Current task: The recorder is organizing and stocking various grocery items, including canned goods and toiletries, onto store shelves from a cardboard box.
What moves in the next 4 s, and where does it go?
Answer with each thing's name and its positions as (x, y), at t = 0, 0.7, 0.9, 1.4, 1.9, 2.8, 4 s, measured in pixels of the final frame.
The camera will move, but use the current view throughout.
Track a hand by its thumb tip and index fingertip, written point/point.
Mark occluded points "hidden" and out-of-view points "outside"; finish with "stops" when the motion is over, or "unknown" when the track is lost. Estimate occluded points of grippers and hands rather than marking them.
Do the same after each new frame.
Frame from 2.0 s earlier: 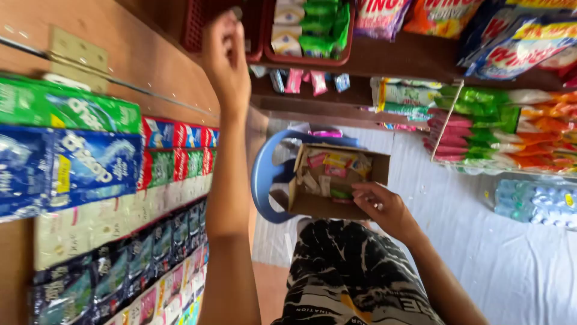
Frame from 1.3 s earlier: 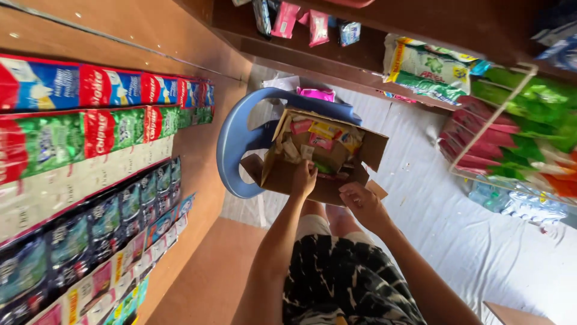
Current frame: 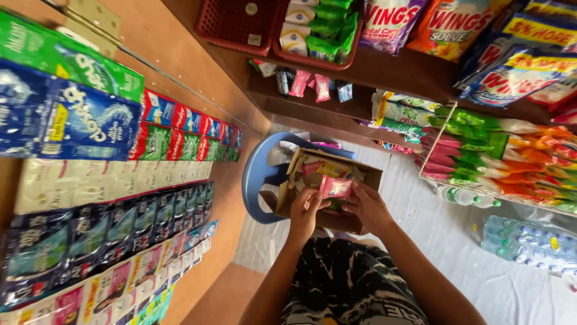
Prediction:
pink soap packet: (336, 188) (330, 180) (333, 178) (312, 155) outside hidden hidden
left hand: (319, 195)/(322, 195) (312, 168)/(324, 166) (311, 167)/(319, 164) (311, 163)/(297, 143) outside outside (315, 189)/(318, 187)
right hand: (356, 183)/(346, 184) (351, 183)/(351, 188) (355, 177)/(353, 183) (344, 174)/(342, 166) (346, 181)/(344, 170) (334, 189)/(334, 173) (341, 196)/(337, 189)

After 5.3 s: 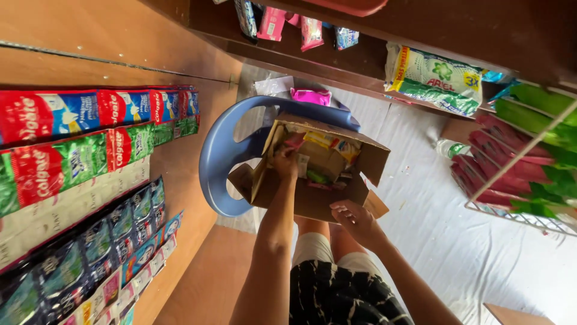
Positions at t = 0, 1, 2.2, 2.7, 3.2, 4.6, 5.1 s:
pink soap packet: (293, 143) (329, 210) (340, 222) outside hidden hidden hidden
left hand: (296, 149)/(294, 149) (324, 219)/(321, 209) (331, 267)/(331, 259) outside outside (312, 170)/(304, 165) (313, 159)/(296, 145)
right hand: (337, 213)/(333, 207) (343, 240)/(338, 206) (346, 267)/(365, 223) (358, 280)/(377, 246) (370, 275)/(386, 241) (329, 208)/(331, 206) (338, 208)/(337, 202)

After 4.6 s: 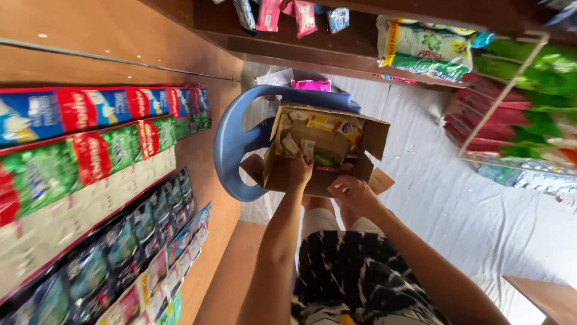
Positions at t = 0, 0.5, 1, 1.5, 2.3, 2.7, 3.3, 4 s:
white and orange soap packet: (307, 149) (307, 146) (329, 171) (327, 178) outside outside outside outside
left hand: (314, 158)/(306, 154) (314, 148)/(297, 136) (330, 184)/(327, 153) (328, 195)/(329, 185) outside outside outside (314, 182)/(312, 179)
right hand: (331, 190)/(333, 188) (341, 190)/(339, 184) (349, 195)/(350, 171) (344, 211)/(345, 185) (376, 215)/(383, 187) (373, 214)/(379, 188) (370, 217)/(371, 194) (372, 189)/(364, 188)

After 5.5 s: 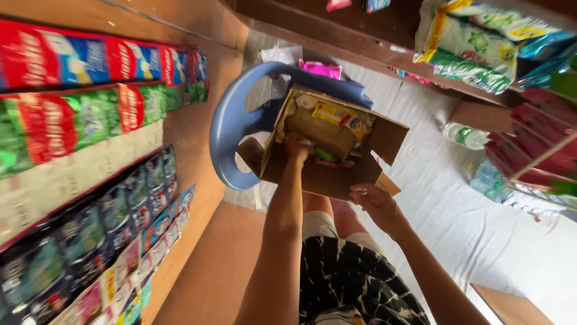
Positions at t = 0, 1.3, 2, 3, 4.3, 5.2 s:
cream and orange soap packet: (300, 143) (449, 224) (484, 280) (446, 270) outside outside
left hand: (309, 139)/(303, 135) (411, 212)/(410, 199) (383, 220)/(401, 214) (406, 239)/(427, 188) outside outside
right hand: (357, 196)/(352, 188) (491, 202)/(462, 192) (510, 247)/(506, 243) (448, 228)/(425, 211) (415, 237)/(417, 217) (408, 244)/(409, 222)

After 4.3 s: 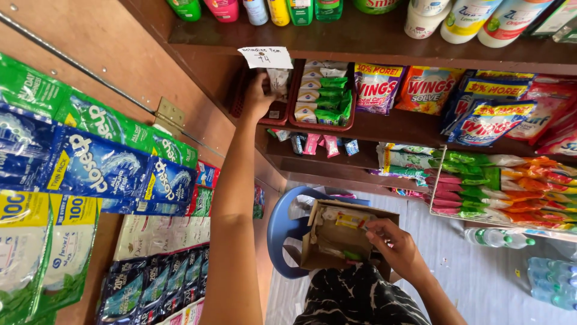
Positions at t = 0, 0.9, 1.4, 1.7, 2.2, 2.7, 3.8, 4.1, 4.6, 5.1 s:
yellow Safeguard soap packet: hidden hidden (371, 222) (371, 222) (371, 222) (371, 222) (341, 222) (326, 215) (245, 96) (258, 79)
left hand: (278, 93)/(268, 75) (277, 95)/(268, 77) (271, 90)/(261, 79) (310, 176)/(312, 184) (336, 256)/(336, 247) (336, 259)/(334, 251) (336, 241)/(327, 232) (329, 223)/(326, 214) (247, 98)/(239, 94) (257, 82)/(252, 73)
right hand: (370, 236)/(370, 226) (366, 238)/(364, 228) (369, 240)/(367, 231) (376, 239)/(374, 234) (369, 245)/(370, 246) (366, 247)/(370, 237) (345, 230)/(346, 220) (334, 230)/(335, 216) (357, 238)/(356, 221) (360, 243)/(360, 228)

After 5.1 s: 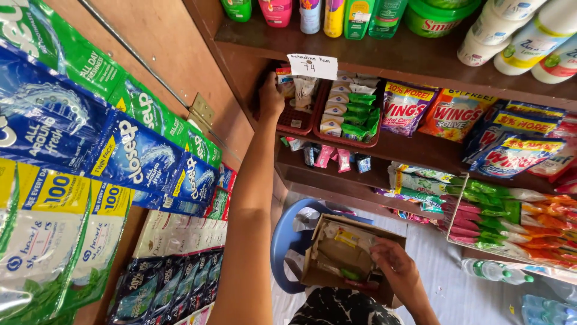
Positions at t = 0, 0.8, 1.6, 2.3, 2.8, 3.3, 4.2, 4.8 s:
yellow Safeguard soap packet: (347, 237) (347, 237) (347, 237) (343, 240) (345, 233) (344, 224) (286, 89) (285, 90)
left hand: (284, 84)/(280, 74) (290, 111)/(281, 98) (332, 269)/(334, 256) (332, 270)/(330, 262) (335, 254)/(333, 250) (343, 227)/(342, 221) (286, 92)/(280, 87) (281, 95)/(280, 79)
right hand: (377, 256)/(377, 241) (371, 256)/(369, 245) (362, 266)/(364, 264) (350, 250)/(351, 233) (355, 238)/(347, 236) (356, 241)/(350, 230) (388, 254)/(380, 244) (379, 258)/(373, 249)

